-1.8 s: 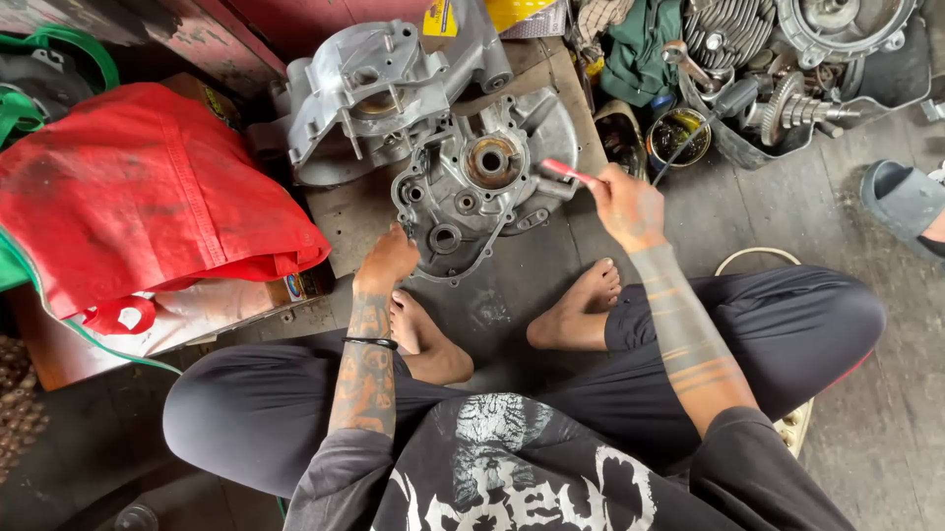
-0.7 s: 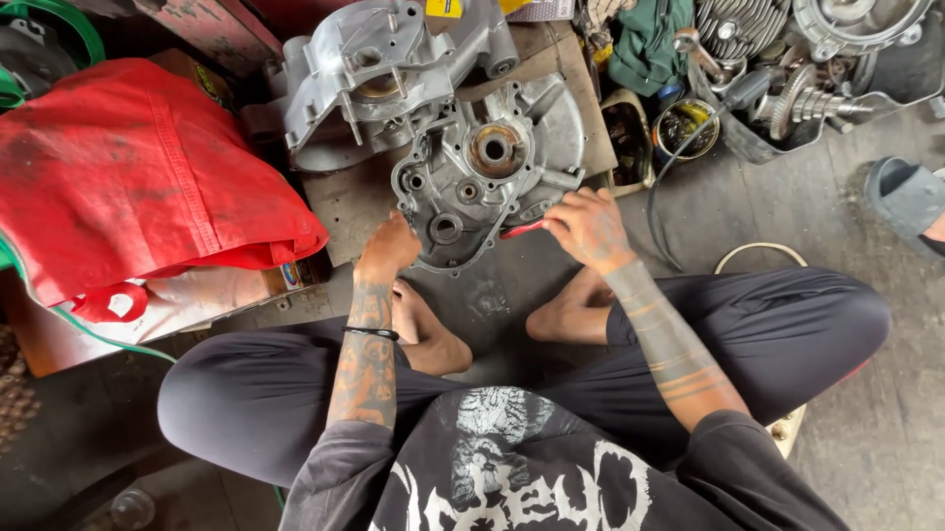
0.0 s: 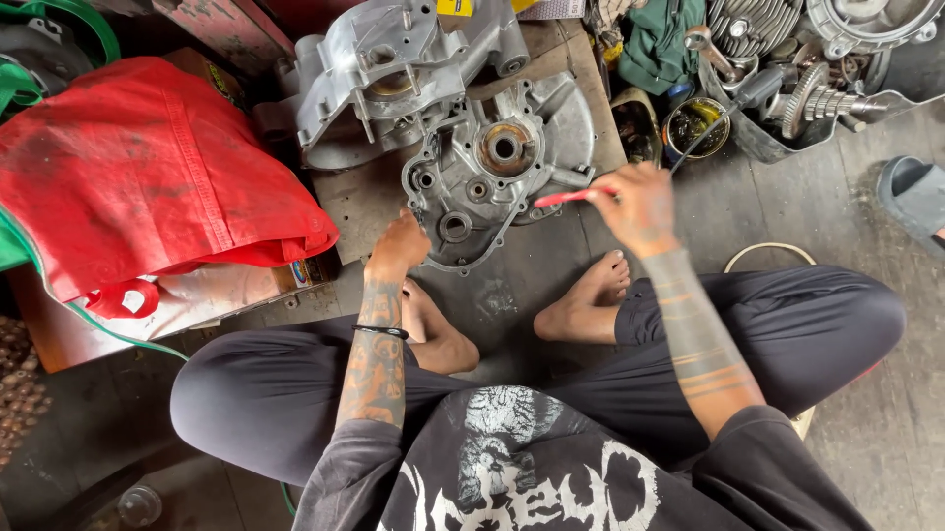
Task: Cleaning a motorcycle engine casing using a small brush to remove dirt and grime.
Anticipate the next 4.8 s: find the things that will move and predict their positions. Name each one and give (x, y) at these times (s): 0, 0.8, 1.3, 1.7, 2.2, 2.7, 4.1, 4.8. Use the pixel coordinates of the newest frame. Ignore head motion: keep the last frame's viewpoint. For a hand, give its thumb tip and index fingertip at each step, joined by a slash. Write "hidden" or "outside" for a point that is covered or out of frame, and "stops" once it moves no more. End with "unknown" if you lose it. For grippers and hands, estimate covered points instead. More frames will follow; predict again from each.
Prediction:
red toothbrush: (573, 196) (589, 198) (610, 205) (617, 210) (604, 207) (607, 209) (554, 195) (531, 220)
right hand: (587, 195)/(594, 194) (608, 207)/(610, 206) (626, 212)/(632, 207) (638, 217)/(641, 213) (617, 211)/(615, 210) (620, 214)/(618, 214) (573, 197)/(571, 195) (543, 222)/(547, 221)

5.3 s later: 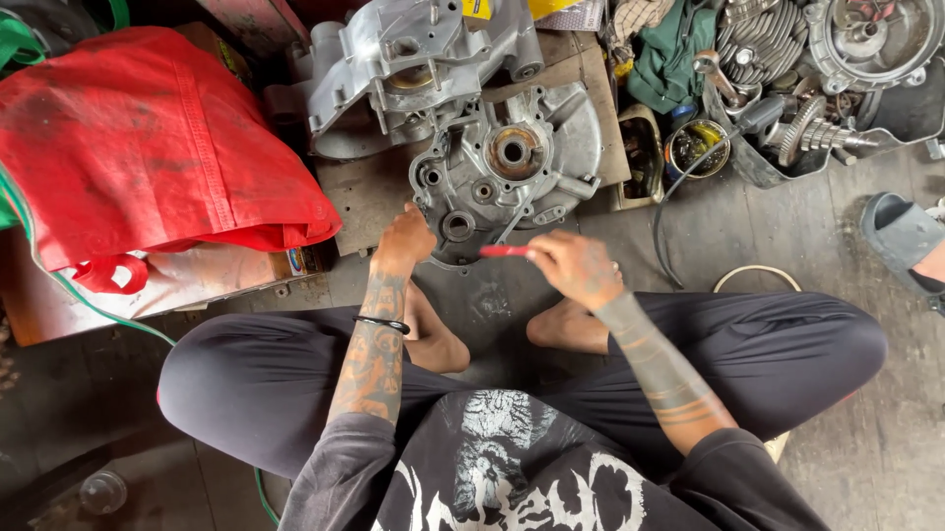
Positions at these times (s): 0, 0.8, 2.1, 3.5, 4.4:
red toothbrush: (517, 251) (544, 219) (448, 207) (554, 108) (512, 176)
left hand: (418, 230)/(406, 208) (418, 231)/(407, 207) (381, 216)/(376, 198) stops
right hand: (531, 252)/(534, 253) (557, 223)/(564, 227) (462, 203)/(463, 204) (574, 117)/(573, 118) (532, 178)/(530, 179)

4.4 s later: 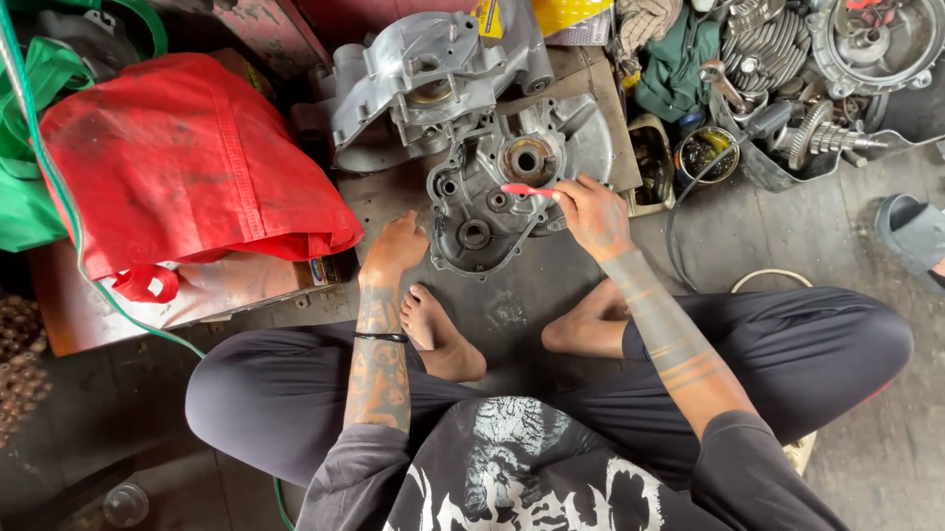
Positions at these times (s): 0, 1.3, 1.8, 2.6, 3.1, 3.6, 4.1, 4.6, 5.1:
red toothbrush: (537, 192) (590, 157) (570, 126) (594, 133) (584, 130) (599, 124) (583, 140) (589, 188) (652, 175)
right hand: (557, 194)/(555, 195) (610, 168)/(607, 163) (592, 136)/(590, 135) (619, 140)/(610, 142) (602, 140)/(597, 142) (620, 127)/(622, 128) (603, 147)/(596, 147) (603, 201)/(602, 203) (662, 187)/(663, 179)

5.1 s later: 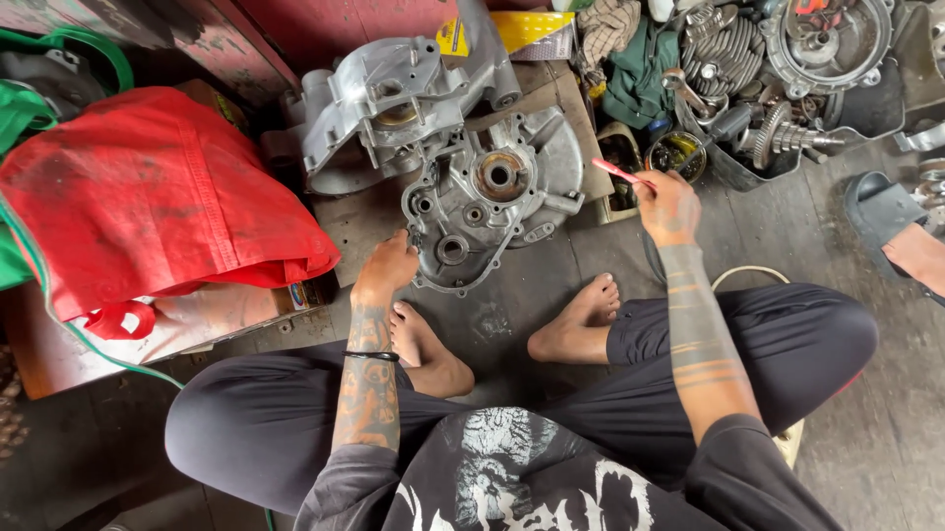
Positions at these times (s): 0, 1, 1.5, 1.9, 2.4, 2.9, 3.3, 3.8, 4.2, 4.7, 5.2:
red toothbrush: (625, 176) (606, 190) (603, 182) (567, 228) (586, 213) (561, 220) (593, 183) (563, 215) (573, 198) (554, 229) (530, 256)
right hand: (634, 187)/(635, 179) (619, 199)/(619, 194) (615, 193)/(616, 187) (584, 235)/(580, 228) (600, 223)/(603, 217) (578, 228)/(580, 226) (607, 203)/(609, 198) (576, 227)/(578, 225) (588, 217)/(589, 212) (570, 239)/(569, 236) (547, 262)/(546, 258)

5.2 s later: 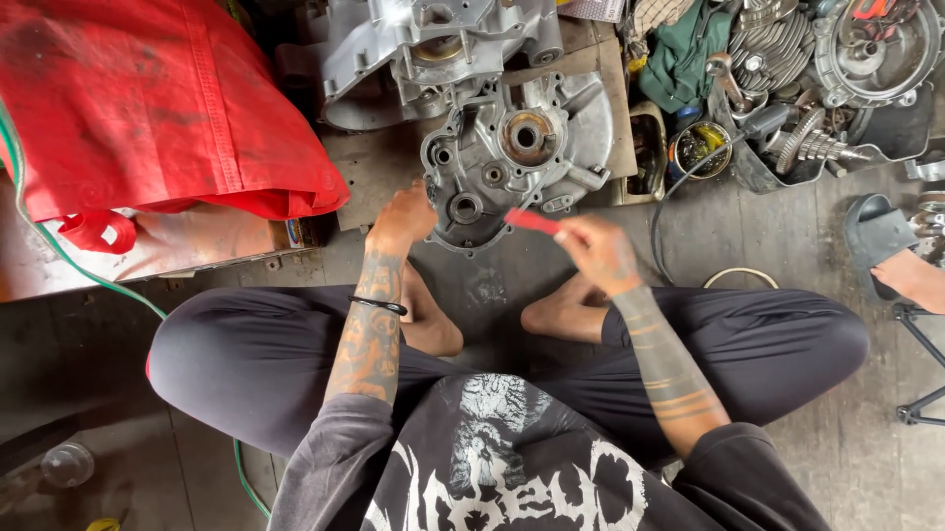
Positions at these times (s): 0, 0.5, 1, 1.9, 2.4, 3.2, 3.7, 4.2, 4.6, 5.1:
red toothbrush: (543, 226) (565, 216) (579, 199) (561, 207) (576, 197) (514, 256) (506, 243) (481, 199) (481, 173) (482, 140)
left hand: (421, 209)/(414, 187) (420, 207)/(414, 188) (419, 209)/(413, 189) (421, 209)/(413, 186) (420, 207)/(414, 186) (405, 193)/(403, 175) (400, 190)/(394, 173) (403, 192)/(399, 176) (406, 193)/(405, 175) (411, 195)/(408, 174)
right hand: (560, 234)/(559, 230) (586, 221)/(584, 217) (598, 209)/(598, 204) (577, 223)/(576, 218) (593, 214)/(593, 211) (534, 265)/(532, 257) (526, 245)/(522, 242) (500, 199)/(500, 197) (499, 177)/(496, 174) (500, 126)/(497, 126)

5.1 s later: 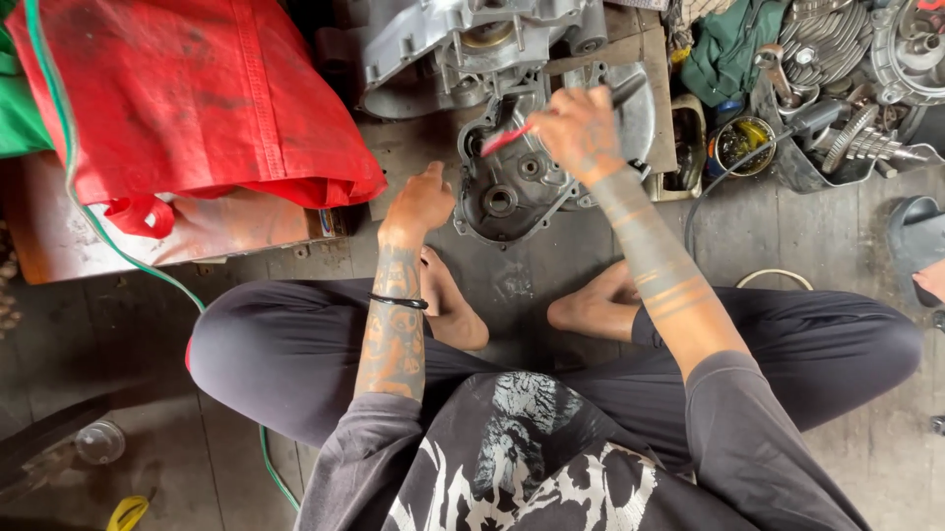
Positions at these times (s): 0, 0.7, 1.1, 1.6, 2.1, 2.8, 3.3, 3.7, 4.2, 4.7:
red toothbrush: (514, 134) (549, 92) (607, 179) (652, 160) (685, 157) (655, 194) (681, 170) (670, 169) (666, 143) (665, 152)
right hand: (533, 120)/(530, 120) (569, 91)/(570, 85) (629, 188)/(628, 183) (665, 178)/(670, 176) (699, 178)/(704, 176) (676, 200)/(682, 198) (696, 182)/(703, 178) (690, 177)/(685, 175) (674, 138)/(688, 135) (658, 163)/(666, 154)

